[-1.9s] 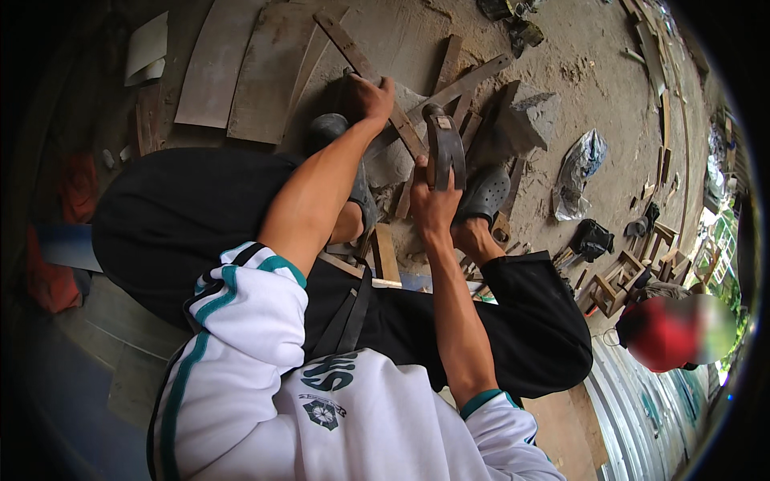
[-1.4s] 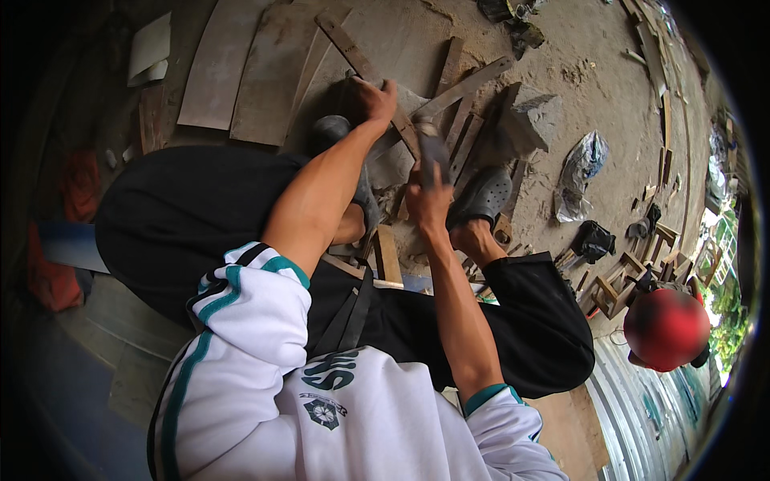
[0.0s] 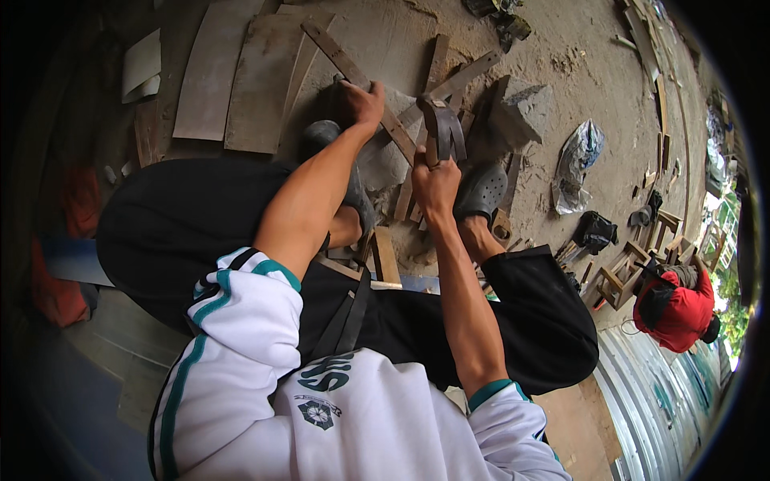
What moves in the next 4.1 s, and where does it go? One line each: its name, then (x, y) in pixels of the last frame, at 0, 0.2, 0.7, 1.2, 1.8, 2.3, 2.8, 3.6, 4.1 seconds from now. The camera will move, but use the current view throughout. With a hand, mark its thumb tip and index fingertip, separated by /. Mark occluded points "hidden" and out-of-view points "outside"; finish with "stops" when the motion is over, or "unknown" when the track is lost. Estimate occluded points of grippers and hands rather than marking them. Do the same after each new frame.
claw hammer with wooden handle: (439, 136) (419, 151) (420, 144) (457, 172) (453, 183) (461, 174) (444, 197) stops
long brown wooden slat: (359, 81) (365, 78) (359, 82) (374, 104) (360, 95) (338, 87) (394, 26) outside outside
dark weathered wooden slat: (427, 101) (432, 105) (424, 102) (415, 105) (412, 95) (379, 55) (457, 19) (543, 8) (533, 19)
left hand: (380, 82)/(343, 82) (382, 80)/(342, 80) (377, 79)/(348, 81) (389, 82)/(338, 81) (389, 113)/(353, 101) (352, 73)/(339, 71) (393, 13)/(400, 36) (458, 47)/(422, 78) (431, 59)/(395, 85)
right hand: (420, 157)/(424, 153) (411, 168)/(415, 166) (411, 168)/(416, 161) (441, 186)/(446, 184) (426, 185)/(428, 187) (446, 176)/(458, 182) (471, 143)/(470, 147) (482, 148)/(482, 137) (454, 148)/(458, 137)

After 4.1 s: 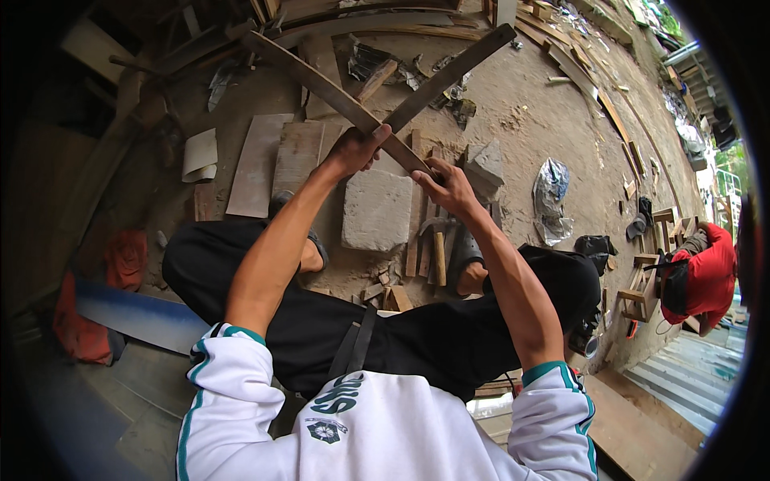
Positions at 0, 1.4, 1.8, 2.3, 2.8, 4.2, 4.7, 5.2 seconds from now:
long brown wooden slat: (342, 100) (417, 120) (407, 110) (383, 128) (382, 122) (383, 140) (380, 139) (387, 146)
dark weathered wooden slat: (433, 87) (471, 131) (459, 132) (425, 160) (418, 170) (406, 191) stops
flat grey concrete block: (377, 210) (381, 217) (372, 236) (365, 241) stops
left hand: (389, 126)/(377, 151) (394, 201)/(387, 173) (379, 223)/(370, 195) (380, 184)/(362, 179) (392, 147)/(382, 145) (386, 143)/(380, 165) (386, 148)/(382, 165) (392, 177)/(381, 170)
right hand: (416, 174)/(423, 176) (478, 122)/(476, 123) (458, 125)/(456, 123) (413, 157)/(419, 150) (407, 163)/(416, 151) (409, 196)/(412, 188) (411, 211)/(415, 196) (415, 209)/(418, 200)

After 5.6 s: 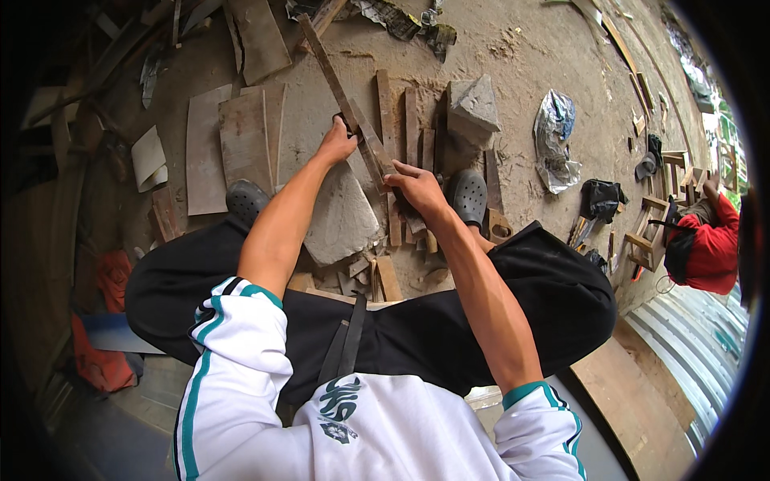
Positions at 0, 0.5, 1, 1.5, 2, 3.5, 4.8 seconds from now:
long brown wooden slat: (340, 101) (341, 100) (338, 95) (334, 93) (336, 81) (333, 90) (322, 92)
dark weathered wooden slat: (381, 156) (380, 153) (387, 154) (385, 138) (388, 121) stops
left hand: (357, 137)/(336, 119) (355, 136)/(333, 116) (355, 129)/(341, 115) (365, 125)/(345, 112) (366, 133)/(337, 108) (329, 146)/(331, 148) (371, 146)/(353, 131)
right hand: (389, 179)/(392, 163) (387, 175)/(391, 160) (390, 148)/(384, 146) (373, 156)/(372, 119) (375, 136)/(373, 114) (379, 130)/(379, 108) (373, 128)/(380, 112)

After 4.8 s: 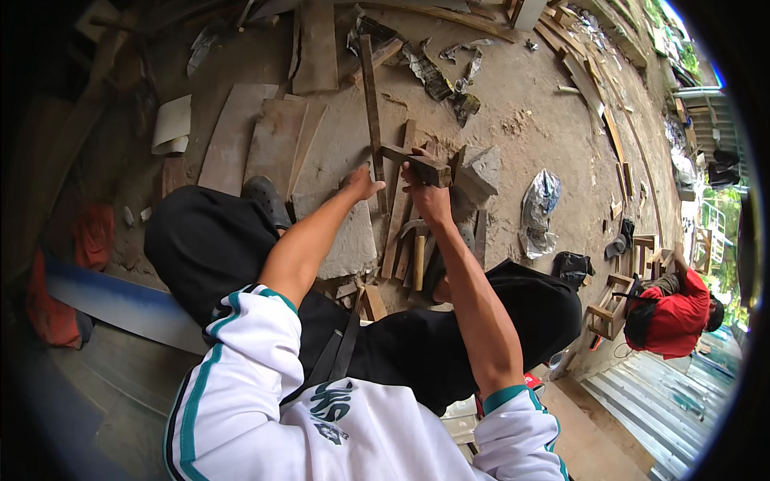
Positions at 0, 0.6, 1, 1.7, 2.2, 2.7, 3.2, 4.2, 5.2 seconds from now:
long brown wooden slat: (373, 120) (373, 120) (369, 119) (372, 125) (368, 130) (368, 130) (374, 129) (378, 106) (345, 177)
dark weathered wooden slat: (415, 162) (413, 172) (408, 173) (410, 184) (405, 195) (408, 196) (416, 188) (417, 165) (354, 189)
left hand: (383, 183)/(369, 166) (383, 151)/(371, 156) (375, 143)/(361, 150) (383, 146)/(366, 153) (375, 149)/(366, 157) (376, 152)/(359, 151) (379, 155)/(362, 151) (379, 122)/(377, 141) (353, 219)/(338, 203)
right hand: (407, 163)/(413, 152) (408, 174)/(413, 156) (407, 179)/(413, 159) (409, 191)/(414, 170) (403, 201)/(409, 178) (405, 202)/(411, 179) (410, 195)/(416, 173) (402, 182)/(411, 155) (409, 259)/(423, 251)

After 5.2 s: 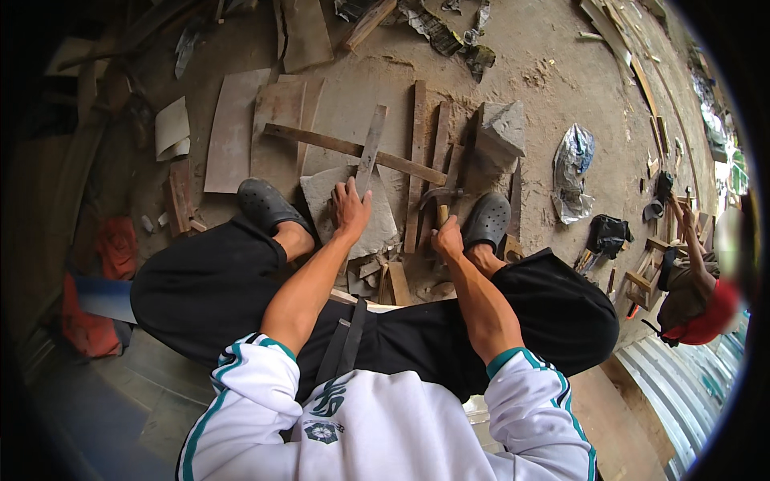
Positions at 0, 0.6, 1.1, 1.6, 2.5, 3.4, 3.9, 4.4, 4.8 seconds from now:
claw hammer with wooden handle: (443, 208) (453, 191) (405, 162) (404, 164) (401, 170) (445, 197) (450, 217) (438, 238) (438, 238)
dark weathered wooden slat: (367, 162) (368, 167) (369, 165) (370, 163) (370, 165) (357, 163) (338, 169) (366, 175) (331, 170)
right hand: (435, 230)/(449, 220) (435, 197)/(440, 208) (391, 180)/(399, 182) (393, 184)/(401, 192) (395, 189)/(400, 194) (433, 211)/(438, 217) (439, 227)/(456, 230) (427, 186)/(438, 170) (431, 186)/(434, 178)

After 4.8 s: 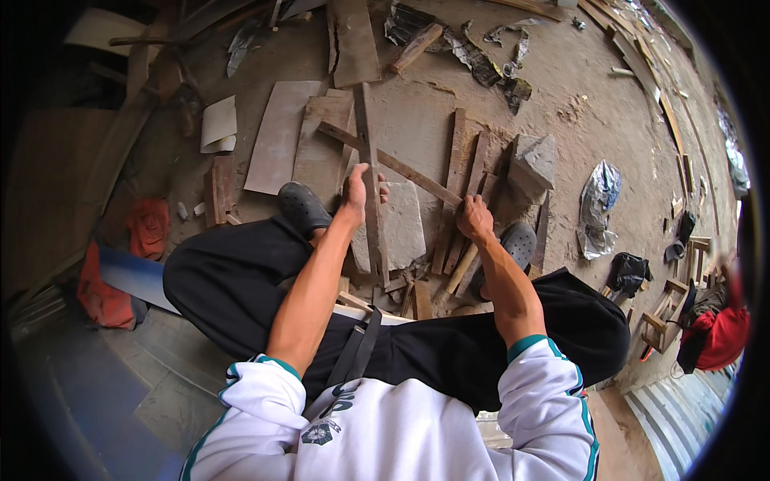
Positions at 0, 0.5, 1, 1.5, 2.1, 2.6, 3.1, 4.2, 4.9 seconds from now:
long brown wooden slat: (391, 162) (397, 150) (424, 141) (411, 140) (377, 96) (404, 134) (373, 135) (380, 132) (384, 142)
dark weathered wooden slat: (372, 184) (375, 181) (405, 175) (447, 171) (468, 168) (501, 196) (474, 180) (476, 173) (475, 170)
left hand: (362, 160)/(379, 170) (369, 154)/(383, 166) (398, 145)/(427, 150) (444, 154)/(445, 169) (430, 139)/(410, 133) (439, 177)/(426, 160) (420, 173)/(394, 162) (416, 168)/(398, 153) (403, 152)/(396, 150)
right hand: (463, 211)/(467, 204) (458, 181)/(465, 194) (465, 178)/(456, 198) (440, 237)/(464, 218) (470, 225)/(465, 227) (515, 227)/(507, 192) (505, 176)/(482, 166) (447, 169)/(453, 161) (445, 165)/(453, 158)

